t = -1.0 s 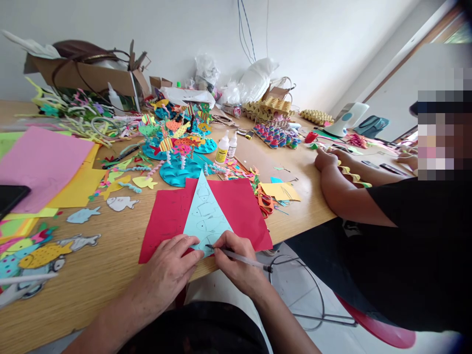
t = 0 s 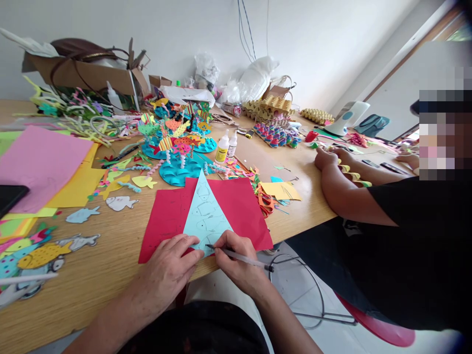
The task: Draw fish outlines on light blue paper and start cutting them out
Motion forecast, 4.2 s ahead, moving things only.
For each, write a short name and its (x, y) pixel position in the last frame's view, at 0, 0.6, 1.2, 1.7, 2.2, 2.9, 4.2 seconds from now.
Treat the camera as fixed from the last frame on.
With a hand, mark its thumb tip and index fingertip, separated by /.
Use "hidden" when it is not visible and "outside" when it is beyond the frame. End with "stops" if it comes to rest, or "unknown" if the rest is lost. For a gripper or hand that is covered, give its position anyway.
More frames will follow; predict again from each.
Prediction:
clear pen with black tip: (240, 258) (255, 252) (264, 274) (214, 274) (190, 256) (171, 220) (123, 156)
left hand: (191, 256)/(204, 256) (190, 257)/(204, 257) (199, 309)/(213, 312) (211, 312)/(220, 299) (201, 285)/(199, 280) (173, 241)/(173, 222) (160, 164)/(160, 162)
right hand: (219, 250)/(216, 253) (229, 245)/(231, 249) (247, 250)/(238, 246) (230, 258)/(206, 243) (207, 258)/(199, 253) (201, 243)/(193, 237) unknown

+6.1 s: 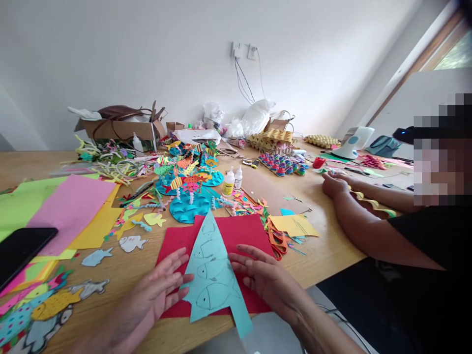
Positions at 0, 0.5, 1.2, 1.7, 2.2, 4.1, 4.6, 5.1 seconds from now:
light blue paper with fish drawings: (212, 275) (216, 268) (183, 294) (180, 289) (182, 290) (157, 283) (161, 286) (166, 290)
red-handled scissors: (276, 239) (276, 239) (276, 239) (274, 237) (283, 238) (296, 227) (304, 216) (300, 217)
left hand: (181, 270)/(187, 251) (177, 258)/(183, 245) (172, 272)/(176, 257) (171, 277)/(174, 257) (176, 276)/(172, 256) (147, 273)/(136, 244) unknown
right hand: (243, 263)/(238, 248) (231, 257)/(229, 259) (284, 252)/(283, 258) (280, 252)/(277, 253) (287, 245)/(291, 240) (296, 228)/(297, 230) (302, 216)/(297, 214) (296, 218)/(291, 215)

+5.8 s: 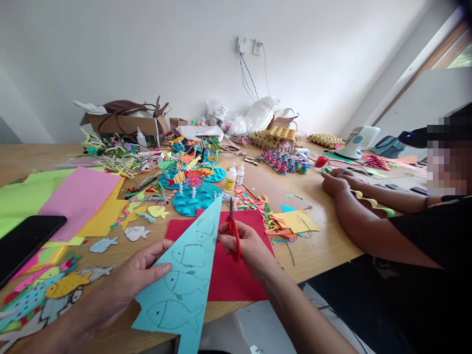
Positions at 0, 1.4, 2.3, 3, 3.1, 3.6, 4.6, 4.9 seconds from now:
light blue paper with fish drawings: (184, 275) (173, 275) (172, 285) (171, 288) (171, 288) (171, 288) (170, 295) (170, 296)
red-handled scissors: (233, 232) (241, 273) (234, 276) (234, 278) (234, 278) (235, 277) (231, 277) (231, 278)
left hand: (177, 264)/(184, 248) (184, 252)/(192, 250) (182, 257)/(185, 258) (184, 258)/(187, 258) (184, 258)/(188, 258) (185, 257)/(192, 254) (189, 261)/(193, 260) (189, 262)/(194, 262)
right hand: (218, 237)/(220, 234) (226, 274)/(247, 284) (225, 271)/(246, 282) (224, 278)/(242, 290) (224, 278)/(241, 290) (223, 283)/(248, 286) (219, 281)/(246, 280) (219, 281)/(246, 280)

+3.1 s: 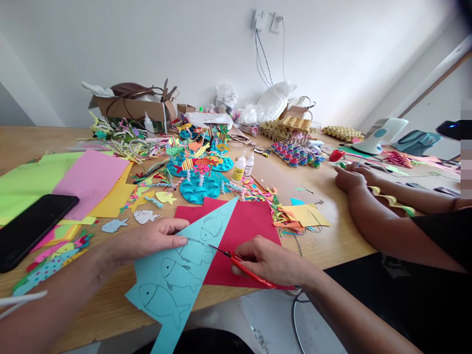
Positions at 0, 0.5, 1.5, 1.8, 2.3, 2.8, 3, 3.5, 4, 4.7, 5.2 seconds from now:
light blue paper with fish drawings: (179, 270) (179, 271) (178, 276) (178, 277) (177, 279) (178, 284) (179, 284) (178, 285) (182, 285) (187, 275) (187, 277)
left hand: (192, 243)/(196, 244) (193, 242)/(200, 240) (198, 246)/(200, 246) (197, 248)/(202, 247) (196, 247)/(201, 245) (199, 251)/(205, 248) (198, 251)/(203, 250) (198, 253)/(203, 253) (202, 255)/(205, 255) (199, 248)/(196, 253) (197, 249)/(191, 256)
right hand: (232, 265)/(248, 277) (231, 269)/(256, 274) (226, 268)/(254, 269) (226, 267)/(254, 269) (226, 270)/(250, 277) (226, 274)/(246, 281) (225, 272)/(247, 281) (228, 273)/(246, 281) (226, 271)/(244, 280) (225, 265)/(244, 275) (225, 265)/(243, 280)

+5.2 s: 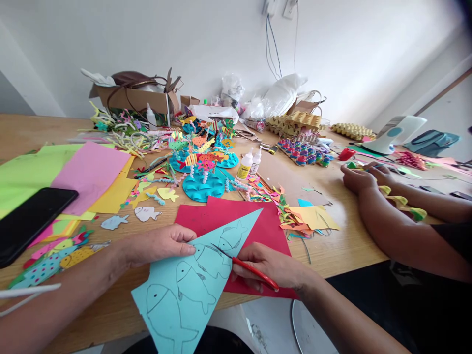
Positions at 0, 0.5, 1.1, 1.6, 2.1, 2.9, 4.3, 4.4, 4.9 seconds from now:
light blue paper with fish drawings: (189, 281) (190, 280) (190, 277) (189, 273) (190, 275) (185, 260) (180, 217) (175, 222) (154, 215)
red-handled scissors: (244, 265) (240, 262) (238, 258) (236, 257) (239, 258) (259, 244) (243, 225) (239, 229) (211, 294)
left hand: (200, 252)/(193, 259) (202, 254)/(199, 260) (206, 255)/(205, 260) (203, 251)/(201, 256) (206, 255)/(205, 260) (200, 230)/(196, 233) (194, 246)/(189, 224) (194, 242)/(190, 223) (176, 228)/(169, 216)
right hand: (230, 270)/(249, 286) (231, 272)/(249, 279) (229, 265)/(247, 276) (226, 259)/(245, 274) (226, 261)/(243, 274) (255, 250)/(263, 251) (222, 223)/(228, 222) (216, 226)/(224, 226) (201, 281)/(217, 303)

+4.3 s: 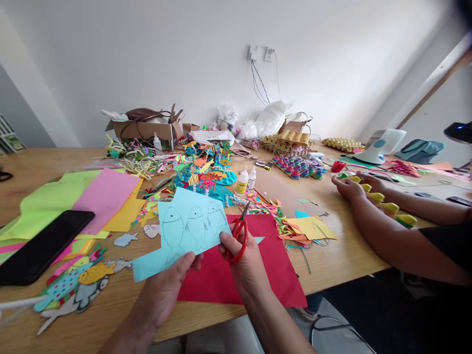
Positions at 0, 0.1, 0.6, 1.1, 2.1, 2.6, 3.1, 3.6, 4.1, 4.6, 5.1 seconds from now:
light blue paper with fish drawings: (186, 229) (182, 233) (164, 228) (169, 232) (172, 232) (173, 233) (176, 235) (179, 237) stops
red-handled scissors: (240, 234) (236, 238) (214, 301) (212, 294) (207, 287) (209, 284) (210, 283) (211, 281) stops
left hand: (198, 254)/(193, 235) (198, 250)/(194, 235) (183, 238)/(177, 229) (188, 240)/(183, 230) (191, 241)/(182, 223) (192, 243)/(185, 229) (195, 246)/(187, 234) (198, 249)/(189, 234) (198, 249)/(191, 239) stops
right hand: (222, 232)/(228, 233) (216, 236)/(224, 236) (206, 288)/(220, 309) (198, 280)/(208, 306) (196, 275)/(208, 295) (198, 271)/(207, 295) (200, 269)/(210, 295) (201, 265)/(206, 295) (203, 268)/(207, 296) (202, 265)/(205, 294) (204, 266)/(211, 294)

